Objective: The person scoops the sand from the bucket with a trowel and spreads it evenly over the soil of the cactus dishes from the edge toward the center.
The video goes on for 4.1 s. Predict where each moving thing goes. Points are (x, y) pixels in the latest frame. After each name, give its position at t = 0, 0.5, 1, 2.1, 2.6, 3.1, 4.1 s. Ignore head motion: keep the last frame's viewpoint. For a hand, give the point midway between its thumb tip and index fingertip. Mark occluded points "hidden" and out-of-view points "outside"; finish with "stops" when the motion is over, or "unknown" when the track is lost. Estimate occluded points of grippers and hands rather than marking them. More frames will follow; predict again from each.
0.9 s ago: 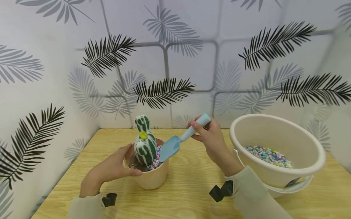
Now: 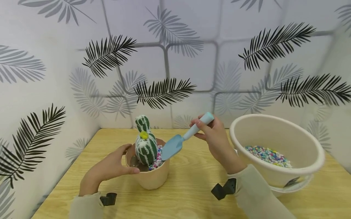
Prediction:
light blue trowel: (184, 138) (191, 133) (203, 127) (243, 121) (274, 122) (294, 127) (300, 135)
left hand: (140, 152) (140, 151) (137, 147) (145, 122) (156, 117) (165, 115) (202, 122)
right hand: (196, 120) (203, 115) (217, 110) (262, 105) (296, 106) (312, 109) (305, 112)

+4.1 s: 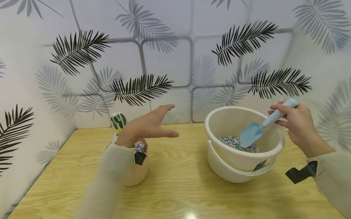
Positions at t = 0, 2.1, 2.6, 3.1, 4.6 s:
light blue trowel: (265, 124) (252, 128) (254, 128) (253, 128) (246, 122)
left hand: (178, 117) (214, 127) stops
right hand: (268, 103) (250, 106) (250, 107) (254, 106) (241, 107)

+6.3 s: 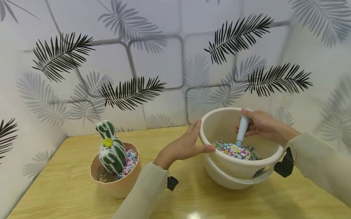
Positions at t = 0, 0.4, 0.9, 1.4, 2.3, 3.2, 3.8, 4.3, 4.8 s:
light blue trowel: (240, 138) (240, 135) (238, 132) (237, 130) (237, 126) (239, 125) (240, 124) (242, 123) (245, 121)
left hand: (207, 131) (207, 131) (207, 131) (207, 131) (207, 131) (208, 131) (202, 133) (195, 131) (187, 129)
right hand: (234, 115) (238, 111) (243, 108) (249, 104) (252, 101) (253, 100) (257, 100) (263, 100) (269, 99)

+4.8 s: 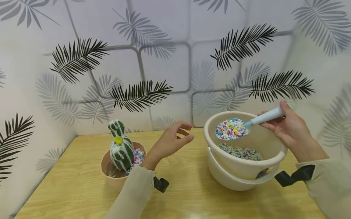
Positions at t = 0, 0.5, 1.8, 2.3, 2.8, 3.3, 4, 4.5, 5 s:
light blue trowel: (248, 124) (245, 121) (214, 125) (203, 127) (192, 128) (183, 130) (169, 134) (165, 140) (163, 144)
left hand: (193, 130) (183, 127) (141, 122) (122, 122) (107, 128) (102, 134) (105, 144) (110, 149) (113, 153)
right hand: (272, 103) (272, 102) (241, 105) (228, 109) (218, 110) (208, 111) (193, 112) (188, 118) (185, 123)

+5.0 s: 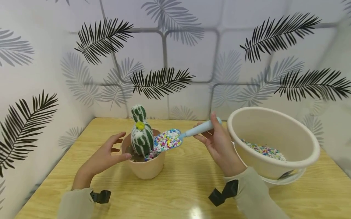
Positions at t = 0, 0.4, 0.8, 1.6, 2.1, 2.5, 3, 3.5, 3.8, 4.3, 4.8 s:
left hand: (133, 140) (136, 142) (137, 143) (137, 144) (137, 145) (138, 144) (138, 146) stops
right hand: (209, 116) (207, 119) (206, 119) (202, 122) (203, 122) (202, 121) (200, 121) (199, 122) (197, 122) stops

